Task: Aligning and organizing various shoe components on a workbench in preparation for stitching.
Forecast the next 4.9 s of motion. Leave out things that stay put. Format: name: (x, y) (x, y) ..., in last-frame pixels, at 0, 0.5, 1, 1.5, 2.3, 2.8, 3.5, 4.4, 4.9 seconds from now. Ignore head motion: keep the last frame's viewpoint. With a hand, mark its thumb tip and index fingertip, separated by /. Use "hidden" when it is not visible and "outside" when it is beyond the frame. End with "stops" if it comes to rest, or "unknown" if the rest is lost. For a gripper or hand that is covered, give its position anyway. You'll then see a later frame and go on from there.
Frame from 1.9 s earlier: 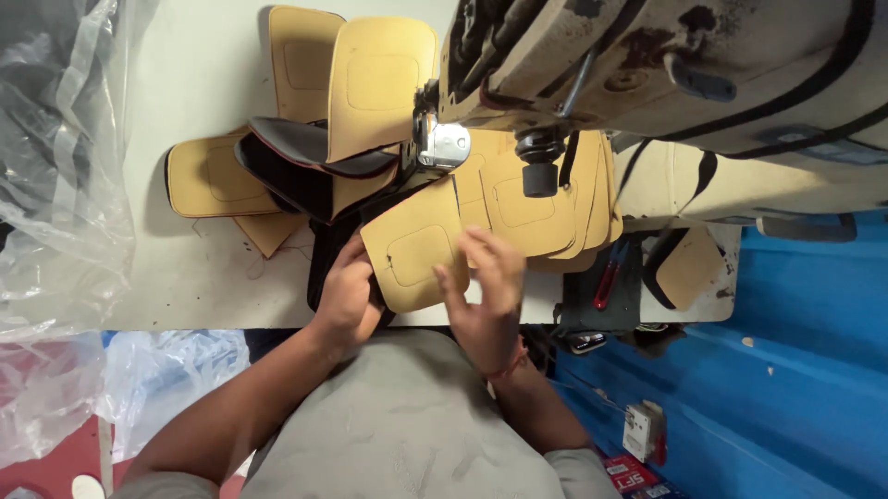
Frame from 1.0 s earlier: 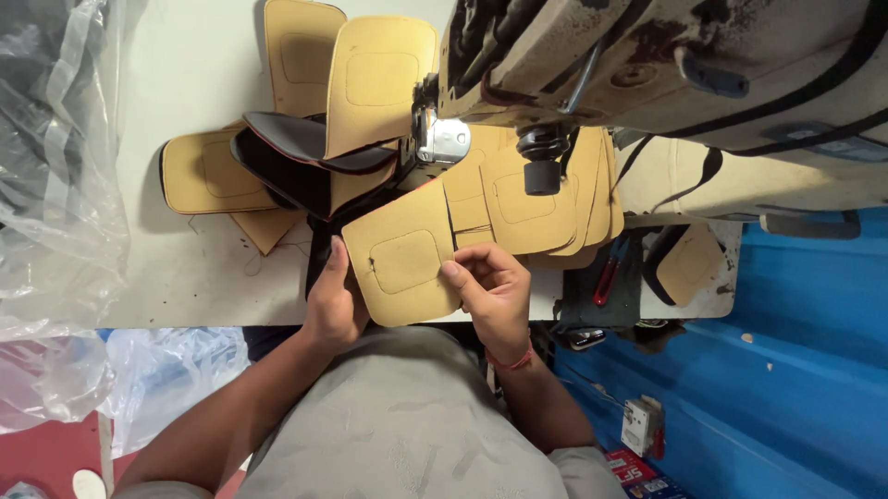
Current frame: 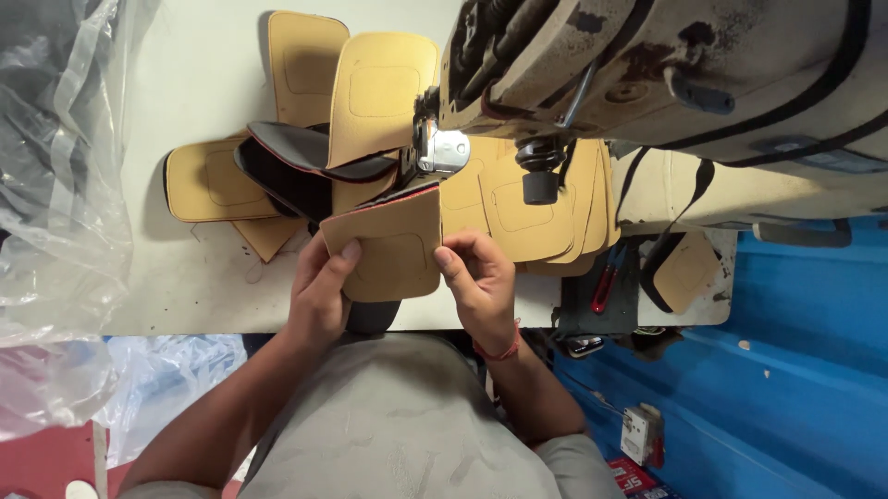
tan shoe tongue panel with black backing: (386, 249) (377, 229) (375, 216) (367, 208) (373, 203) (372, 195) (368, 123) (343, 149) (348, 157)
left hand: (350, 245)/(371, 220) (353, 213)/(362, 186) (352, 199)/(359, 177) (344, 182)/(362, 158) (354, 224)/(368, 204) (367, 232)/(378, 217) (370, 151)/(383, 138) (352, 181)/(356, 164) (377, 199)/(374, 184)
right hand: (443, 252)/(442, 246) (430, 230)/(431, 232) (709, 242)/(733, 234) (746, 228)/(770, 215) (420, 266)/(411, 263) (421, 262)/(403, 260) (428, 212)/(411, 219) (418, 272)/(409, 274) (412, 276)/(407, 273)

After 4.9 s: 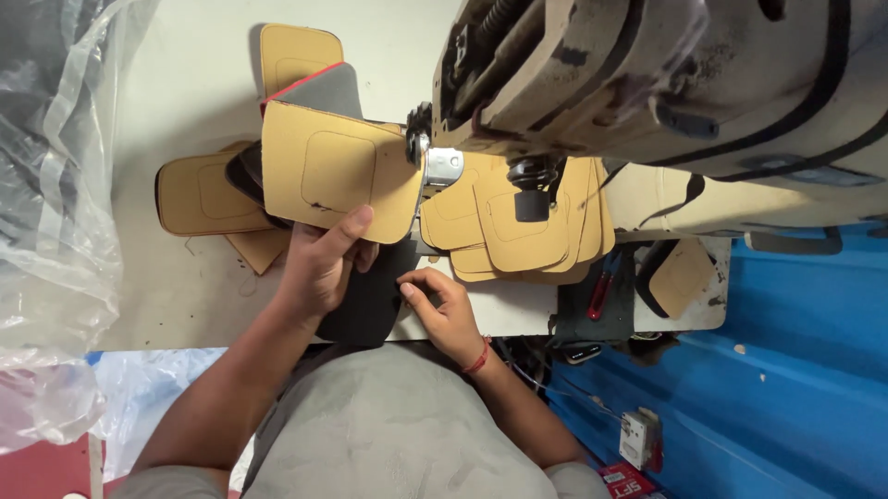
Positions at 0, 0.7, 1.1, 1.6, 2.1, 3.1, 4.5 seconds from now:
tan shoe tongue panel with black backing: (340, 172) (336, 145) (341, 187) (347, 186) (362, 203) (368, 132) (329, 165)
left hand: (369, 216)/(366, 200) (362, 169)/(386, 182) (379, 202)/(413, 211) (464, 380)/(468, 352) (338, 224)/(332, 202) (374, 172)/(356, 132) (324, 149)/(313, 163)
right hand: (406, 289)/(401, 286) (403, 290)/(403, 286) (407, 295)/(413, 294) (420, 285)/(416, 276) (399, 275)/(393, 273) (507, 235)/(506, 224) (700, 230)/(699, 230)

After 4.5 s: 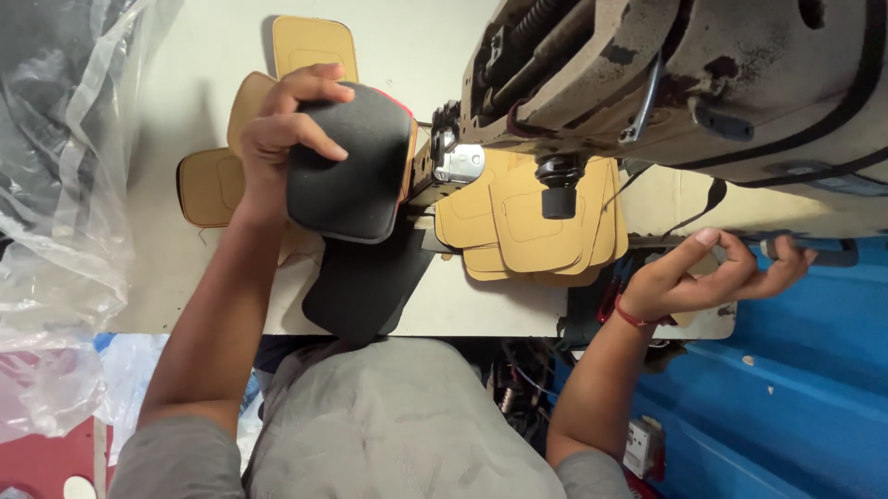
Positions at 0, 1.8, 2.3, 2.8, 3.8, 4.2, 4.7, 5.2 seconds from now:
tan shoe tongue panel: (538, 219) (538, 219) (538, 219) (538, 219) (534, 228) (531, 228) (494, 230) (508, 254)
black foam lining piece: hidden hidden hidden (383, 320) (403, 306) (400, 309) (399, 260) (402, 255)
bunch of stitched tan and black panels: (250, 159) (250, 159) (250, 159) (285, 169) (295, 93) stops
left hand: (346, 147)/(334, 161) (481, 345)/(489, 328) (431, 283)/(408, 230) (311, 70)/(326, 71) (375, 252)/(371, 229) (396, 316)/(389, 280) (388, 264)/(369, 264) (377, 242)/(381, 227)

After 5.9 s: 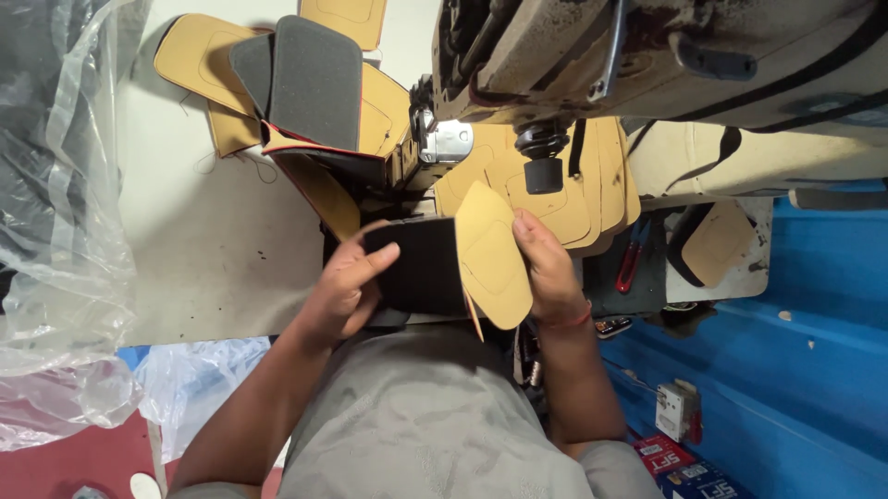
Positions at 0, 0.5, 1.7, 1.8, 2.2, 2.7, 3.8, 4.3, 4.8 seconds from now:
tan shoe tongue panel: (493, 256) (488, 240) (409, 261) (407, 258) (403, 258) (398, 254) (378, 216) (378, 210) (374, 206)
black foam lining piece: (413, 266) (441, 269) (449, 205) hidden hidden hidden hidden hidden hidden
left hand: (392, 248)/(411, 228) (425, 230)/(454, 219) (366, 222)/(403, 213) (344, 221)/(398, 214) (381, 246)/(393, 223) (379, 237)/(387, 216) (367, 185)/(376, 164) (362, 176)/(374, 156) (368, 236)/(375, 210)
right hand: (520, 218)/(486, 216) (525, 235)/(495, 220) (455, 273)/(461, 254) (453, 272)/(460, 254) (449, 278)/(457, 257) (448, 266)/(455, 243) (739, 201)/(801, 191) (725, 216)/(762, 199) (439, 268)/(426, 268)

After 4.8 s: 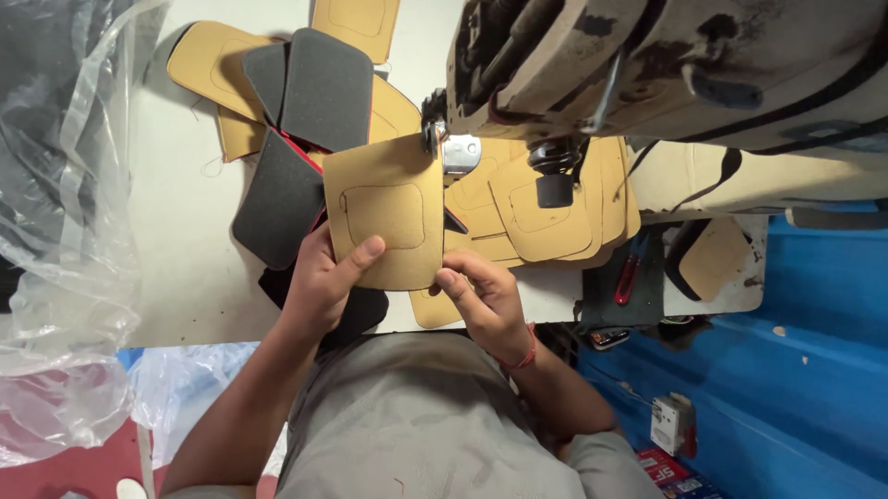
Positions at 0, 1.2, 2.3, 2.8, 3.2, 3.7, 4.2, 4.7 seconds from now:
tan shoe tongue panel: (384, 215) (375, 144) (362, 190) (348, 175) (348, 167) (348, 171) (357, 173) (363, 156)
left hand: (375, 244)/(382, 218) (379, 160)/(385, 143) (400, 210)/(396, 183) (383, 198)/(385, 160) (383, 196)/(380, 158) (389, 208)/(388, 174) (402, 193)/(395, 173) (392, 168)/(404, 163)
right hand: (445, 278)/(431, 277) (437, 207)/(430, 217) (422, 263)/(419, 254) (847, 272)/(875, 243) unknown

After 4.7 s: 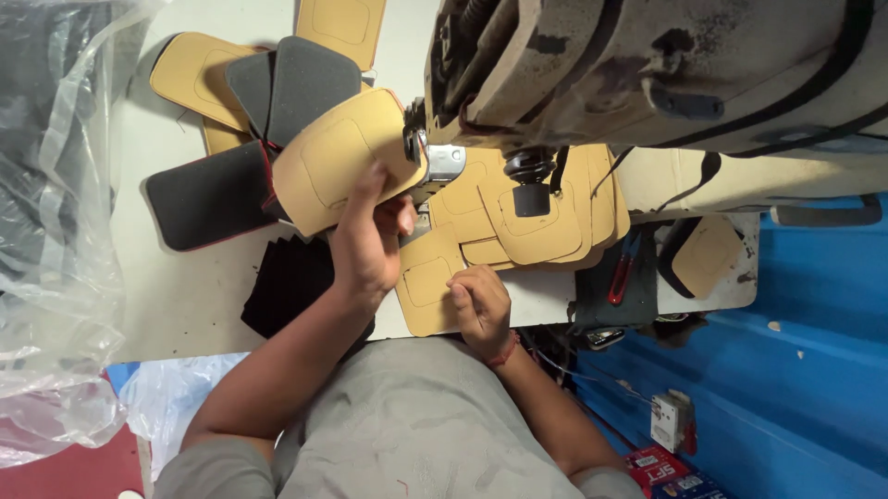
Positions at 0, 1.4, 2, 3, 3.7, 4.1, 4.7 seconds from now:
tan shoe tongue panel: (347, 159) (365, 200) (368, 182) (357, 83) (379, 113) stops
tan shoe tongue panel: (430, 281) (430, 281) (430, 281) (430, 281) (408, 280) (458, 252) (408, 300)
black foam lining piece: (291, 288) (291, 288) (291, 288) (291, 288) (340, 308) (371, 303) (363, 302)
gray sewing machine lever: (826, 213) (826, 213) (826, 213) (819, 207) (798, 215) stops
left hand: (373, 172)/(386, 166) (344, 221)/(315, 180) (376, 222)/(350, 190) (363, 130)/(337, 87) (345, 304)/(306, 247) (364, 281)/(350, 256) (394, 299)/(392, 266)
right hand: (455, 285)/(454, 286) (414, 266)/(406, 251) (428, 237)/(415, 249) (728, 203)/(742, 190) (423, 297)/(450, 274) (492, 263)/(495, 253) (455, 312)/(452, 298)

